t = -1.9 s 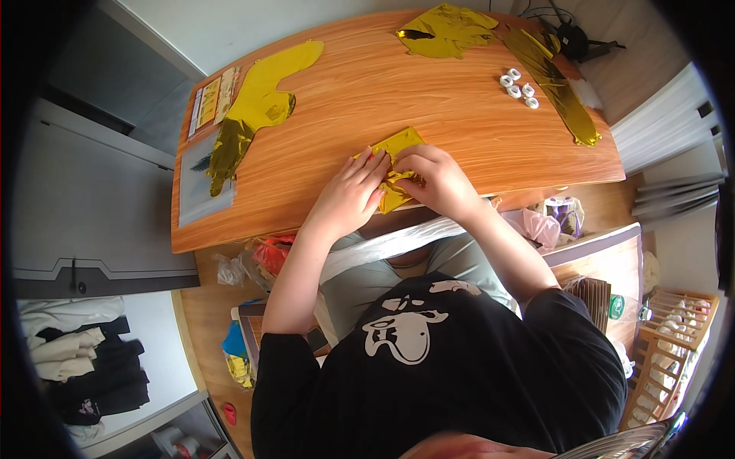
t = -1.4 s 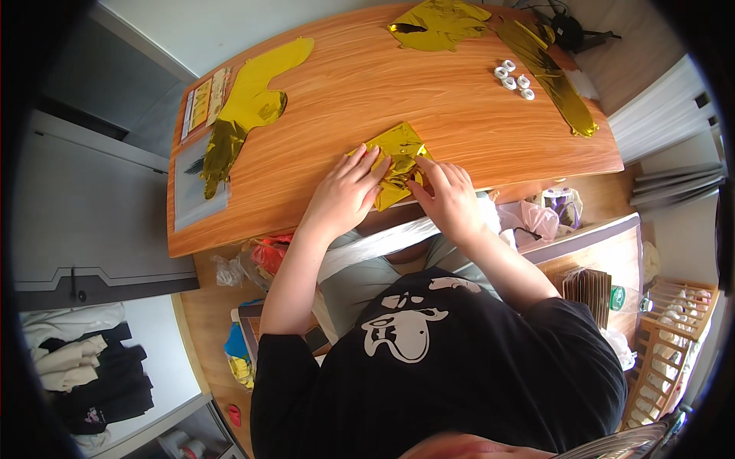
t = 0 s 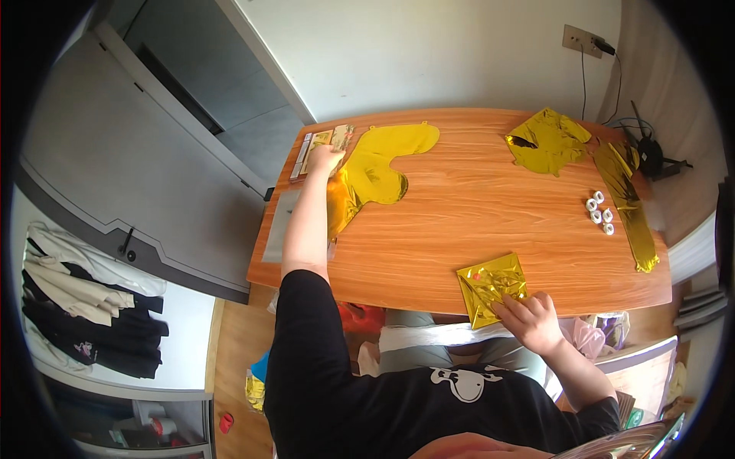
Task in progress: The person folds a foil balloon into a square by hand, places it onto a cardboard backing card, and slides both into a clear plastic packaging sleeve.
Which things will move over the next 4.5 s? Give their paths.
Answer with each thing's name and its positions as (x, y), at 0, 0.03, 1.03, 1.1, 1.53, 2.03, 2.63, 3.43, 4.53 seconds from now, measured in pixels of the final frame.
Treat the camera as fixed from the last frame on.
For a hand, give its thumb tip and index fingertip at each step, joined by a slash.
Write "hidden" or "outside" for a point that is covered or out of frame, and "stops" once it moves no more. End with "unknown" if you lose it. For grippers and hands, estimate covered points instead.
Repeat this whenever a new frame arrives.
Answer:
folded gold foil balloon: (491, 288) (491, 289) (624, 293) (628, 297) (622, 305) (580, 283) (515, 262) (513, 271) (513, 277)
cardboard backing card: (322, 153) (321, 153) (514, 249) (514, 256) (514, 256) (514, 256) (514, 256) (514, 256) (511, 267)
small white ribbon roll: (609, 229) (609, 229) (609, 229) (609, 229) (604, 226) (521, 249) hidden hidden hidden
left hand: (346, 152)/(337, 153) (344, 151)/(336, 153) (474, 278)/(478, 251) (476, 276)/(477, 247) (603, 229)/(604, 220) (505, 255)/(511, 233) (490, 299)/(492, 240) (502, 301)/(520, 264) (492, 310)/(513, 265)
right hand: (509, 318)/(501, 305) (509, 319)/(500, 305) (623, 312)/(622, 303) (625, 317)/(622, 307) (625, 324)/(621, 313) (598, 292)/(596, 283) (528, 266)/(542, 244) (520, 280)/(530, 244) (498, 299)/(517, 246)

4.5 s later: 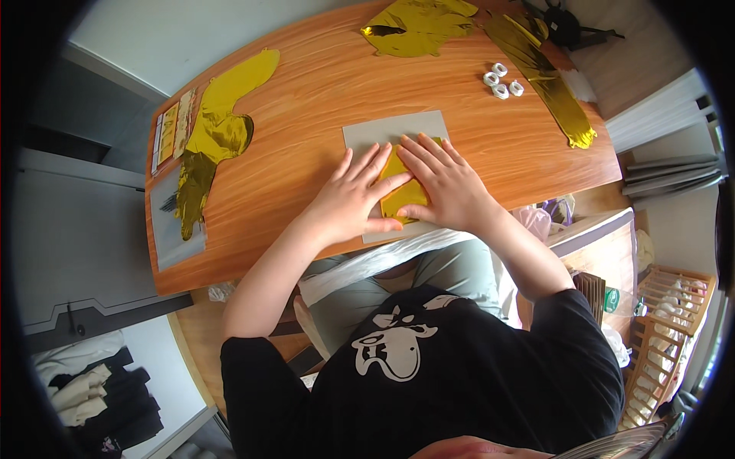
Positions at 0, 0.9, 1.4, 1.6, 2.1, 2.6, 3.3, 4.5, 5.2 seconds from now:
folded gold foil balloon: (409, 184) (405, 189) (405, 180) (401, 178) (407, 174) (406, 167) hidden (409, 172) (411, 148)
cardboard backing card: (400, 174) (399, 172) (399, 172) (399, 172) (399, 172) (399, 172) (399, 172) (399, 172) (403, 147)
clear plastic packaging sleeve: (177, 218) (177, 218) (177, 218) (177, 218) (177, 218) (177, 218) (177, 209) (289, 194) (303, 206)
left hand: (396, 229)/(405, 170) (382, 248)/(389, 198) (383, 232)/(390, 189) (380, 219)/(387, 180) (260, 443)/outside (144, 235)/(141, 228) (150, 222)/(150, 223) (314, 235)/(280, 215) (351, 196)/(322, 162)
right hand: (398, 215)/(403, 146) (400, 229)/(404, 155) (392, 209)/(393, 151) (384, 212)/(384, 153) (387, 209)/(386, 152) (389, 204)/(386, 147) unknown

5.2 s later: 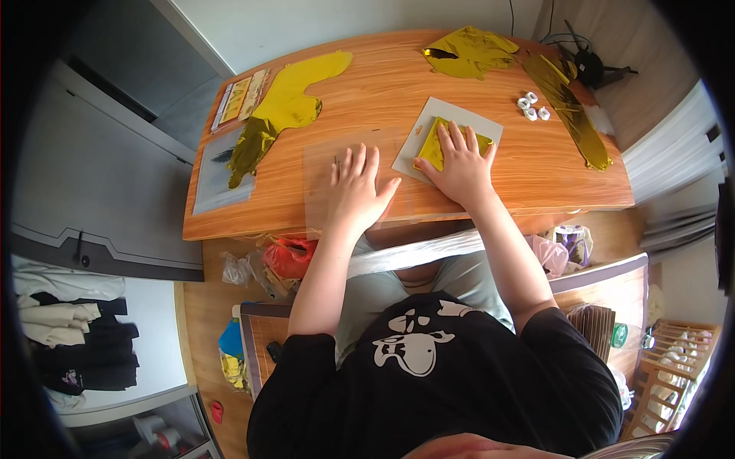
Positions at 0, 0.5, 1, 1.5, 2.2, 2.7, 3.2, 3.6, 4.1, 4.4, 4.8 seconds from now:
folded gold foil balloon: (452, 151) (446, 156) (442, 178) (434, 174) (403, 178) (398, 179) (397, 178) stops
cardboard backing card: (447, 147) (441, 153) (437, 172) (428, 173) (396, 181) stops
clear plastic packaging sleeve: (350, 184) (358, 180) (367, 176) (368, 177) (369, 186) (372, 185) (373, 184) (376, 183) stops
left hand: (396, 180)/(376, 147) (398, 174)/(386, 145) (407, 173)/(394, 143) (407, 175)/(398, 146) (403, 185)/(393, 149) (406, 188)/(395, 150) (404, 186)/(395, 148) (407, 191)/(398, 153) (409, 194)/(403, 157) stops
right hand: (420, 162)/(444, 126) (418, 176)/(434, 134) (421, 198)/(426, 154) (421, 184)/(416, 149) (396, 176)/(392, 140) (433, 203)/(426, 169) (433, 199)/(417, 170) (427, 200)/(418, 163) (428, 204)/(424, 151) (425, 209)/(422, 153) (423, 215)/(416, 151)

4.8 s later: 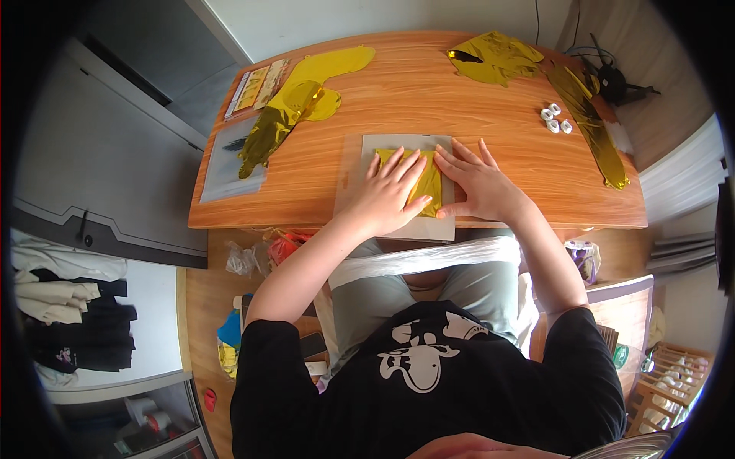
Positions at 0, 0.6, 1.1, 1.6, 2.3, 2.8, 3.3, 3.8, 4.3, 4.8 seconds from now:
folded gold foil balloon: (408, 182) (391, 180) (390, 180) (401, 176) (389, 183) stops
cardboard backing card: (407, 186) (386, 183) (384, 184) (398, 175) (388, 182) stops
left hand: (425, 199)/(421, 157) (424, 198)/(419, 155) (425, 202)/(423, 159) (404, 202)/(427, 179) (217, 265)/(157, 212) (164, 328)/(102, 313) (179, 402)/(134, 412) outside unknown
right hand: (438, 221)/(434, 154) (433, 205)/(429, 180) (441, 204)/(431, 186) (704, 296)/(686, 283) (619, 439)/(599, 393) outside/(571, 452) outside unknown

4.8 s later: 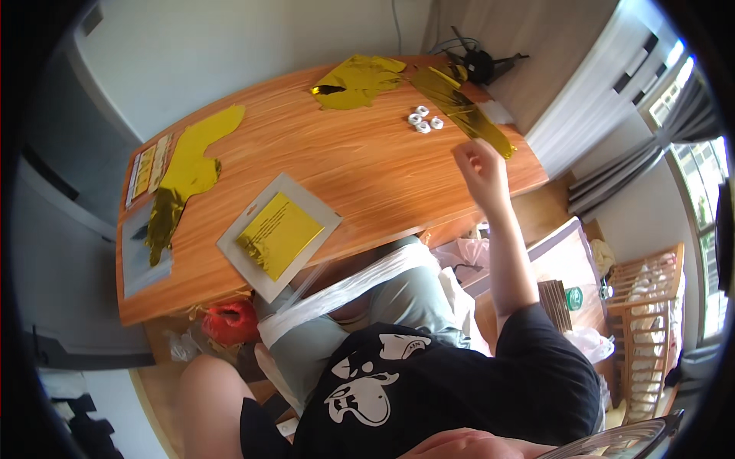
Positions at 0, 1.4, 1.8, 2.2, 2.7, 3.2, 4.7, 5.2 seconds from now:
folded gold foil balloon: (279, 235) (286, 234) (286, 234) (284, 235) (286, 234) (289, 233) (302, 212) (307, 237)
cardboard backing card: (279, 235) (282, 235) (282, 235) (281, 236) (283, 235) (287, 234) (299, 214) (305, 236)
clear plastic packaging sleeve: (281, 239) (286, 238) (286, 238) (285, 238) (286, 237) (290, 236) (300, 216) (307, 240)
thin clear plastic straw: hidden (365, 230) (353, 221) (357, 215) (328, 215) (323, 200) (332, 195) (341, 224)
right hand: (449, 149)/(449, 148) (391, 232)/(392, 229) (374, 226)/(376, 225) (385, 221)/(387, 220) (347, 223)/(349, 221) (335, 214)/(349, 203) (500, 226)/(500, 224) (357, 269)/(349, 240)

